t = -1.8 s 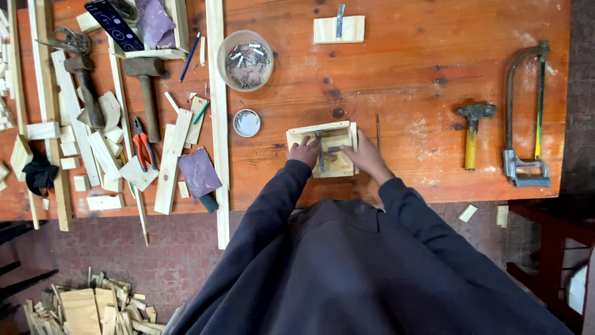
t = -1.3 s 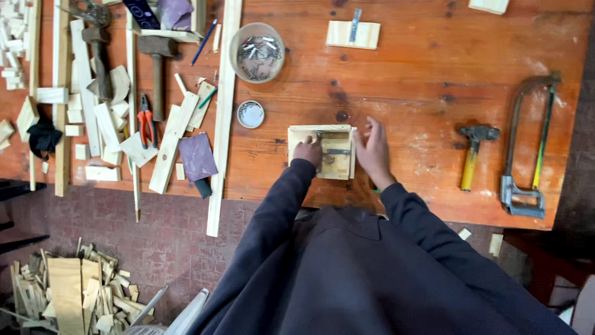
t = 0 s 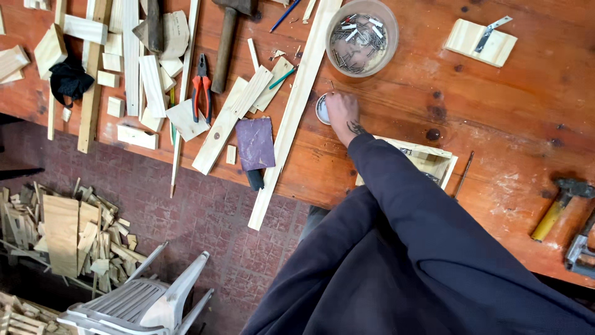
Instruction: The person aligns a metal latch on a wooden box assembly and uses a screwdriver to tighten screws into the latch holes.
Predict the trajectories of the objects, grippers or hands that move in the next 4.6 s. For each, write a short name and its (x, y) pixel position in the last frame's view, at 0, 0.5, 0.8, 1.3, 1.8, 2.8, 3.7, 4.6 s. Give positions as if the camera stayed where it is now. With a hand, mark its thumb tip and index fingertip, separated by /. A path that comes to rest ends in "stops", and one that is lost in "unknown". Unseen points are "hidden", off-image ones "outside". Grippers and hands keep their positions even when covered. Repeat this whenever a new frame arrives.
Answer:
screwdriver with black and green handle: (460, 181) (460, 181) (460, 181) (460, 181) (460, 181) (460, 181) (460, 181) (435, 192)
small metal screw: hidden (340, 104) (422, 158) (399, 167) (395, 162) stops
left hand: (354, 164)/(350, 163) (369, 152)/(365, 150) (383, 156)/(381, 159) (380, 162)/(382, 161) (383, 166)/(388, 161) (389, 163)/(389, 161) stops
right hand: (334, 101)/(331, 103) (338, 106)/(337, 106) (425, 162)/(425, 155) (397, 169)/(395, 169) (397, 169)/(395, 168) (395, 164)/(393, 168) (450, 189)/(469, 200) (441, 205)/(444, 202)

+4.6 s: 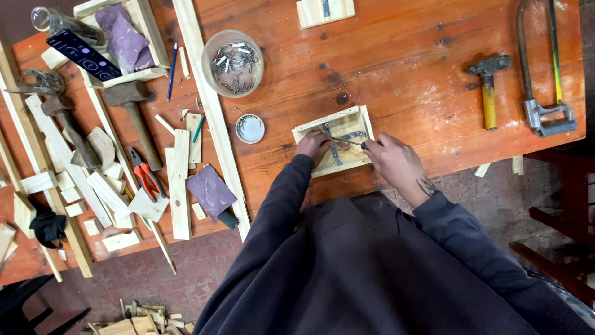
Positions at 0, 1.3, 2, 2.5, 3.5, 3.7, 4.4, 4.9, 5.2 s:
screwdriver with black and green handle: (359, 144) (344, 139) (349, 144) (337, 144) (347, 139) (350, 137) (346, 138) (357, 145) (352, 144)
right hand: (369, 152)/(369, 148) (353, 145)/(354, 145) (354, 150)/(360, 151) (352, 152)/(343, 150) (366, 145)/(356, 139) (364, 138)/(359, 138) (364, 141)/(364, 143) (364, 149)/(366, 147) (363, 151)/(360, 150)

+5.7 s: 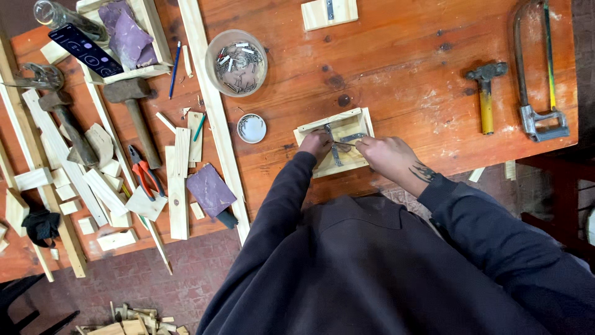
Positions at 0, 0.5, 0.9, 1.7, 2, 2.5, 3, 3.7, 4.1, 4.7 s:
screwdriver with black and green handle: (354, 145) (353, 145) (350, 142) (340, 139) (336, 141) (341, 137) (345, 137) (342, 138) (333, 136) hidden
right hand: (366, 149)/(363, 151) (366, 151)/(365, 152) (362, 147)/(363, 149) (350, 141)/(354, 144) (346, 141)/(344, 146) (345, 134)/(347, 133) (358, 141)/(361, 141) (357, 140)/(358, 144) (344, 133)/(343, 136) (336, 138)/(345, 138)

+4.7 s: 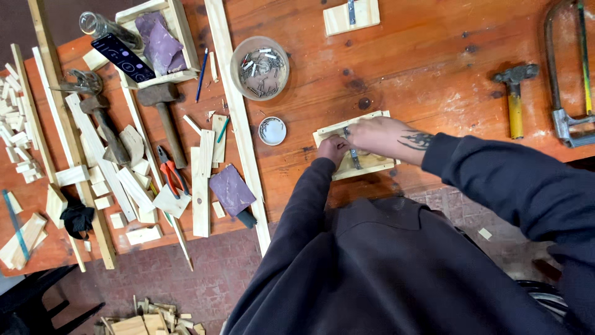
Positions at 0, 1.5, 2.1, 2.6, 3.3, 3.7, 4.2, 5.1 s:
screwdriver with black and green handle: hidden (351, 143) hidden hidden hidden (355, 142) (432, 134) (415, 120)
left hand: (350, 148)/(348, 146) (350, 147)/(349, 145) (349, 146)/(344, 145) (349, 147)/(347, 144) (351, 145)/(348, 143) (351, 148)/(348, 144) (332, 152)/(337, 149) (337, 157)/(336, 153)
right hand: (350, 142)/(359, 142) (360, 139)/(361, 144) (357, 139)/(356, 145) (361, 142)/(365, 148) (363, 146)/(366, 147) (358, 150)/(364, 136) (433, 140)/(437, 143) (266, 126)/(273, 126)

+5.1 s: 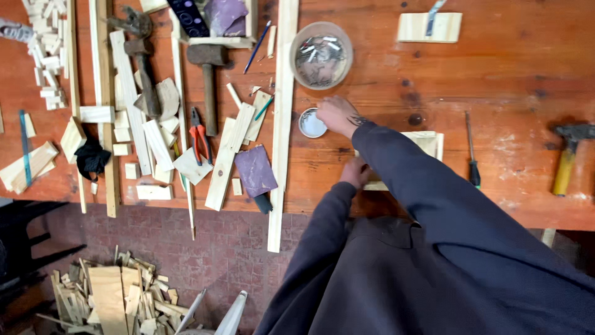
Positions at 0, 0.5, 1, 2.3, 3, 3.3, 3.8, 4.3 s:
small metal screw: hidden hidden hidden (400, 151) (389, 148) stops
left hand: (371, 167)/(371, 163) (366, 169)/(365, 159) (360, 164)/(357, 154) (374, 164)/(387, 152) (373, 163)/(386, 155) (373, 164)/(387, 154) (384, 154)/(385, 148) (384, 152)/(386, 148)
right hand: (313, 118)/(319, 120) (321, 121)/(321, 122) (316, 122)/(316, 126) (400, 152)/(400, 146) (394, 148)/(399, 144) stops

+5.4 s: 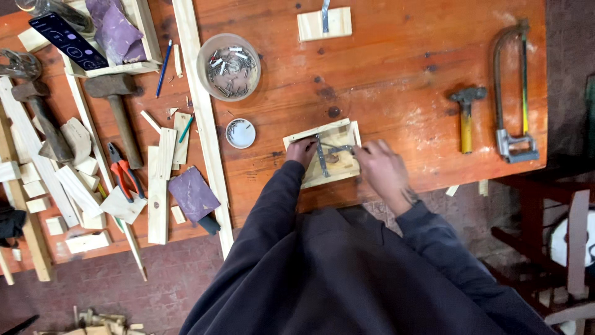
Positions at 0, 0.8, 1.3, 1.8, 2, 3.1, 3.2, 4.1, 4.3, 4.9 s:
screwdriver with black and green handle: (350, 151) (343, 147) (341, 144) (336, 142) (330, 139) (337, 133) (336, 131) (329, 139) (329, 134) (332, 142)
right hand: (362, 159)/(355, 152) (350, 153)/(349, 149) (347, 148)/(351, 150) (343, 145)/(348, 148) (337, 146)/(333, 138) (338, 141)/(339, 126) (349, 140)/(338, 132) (332, 145)/(343, 144) (342, 143)/(334, 138) (342, 149)/(339, 143)

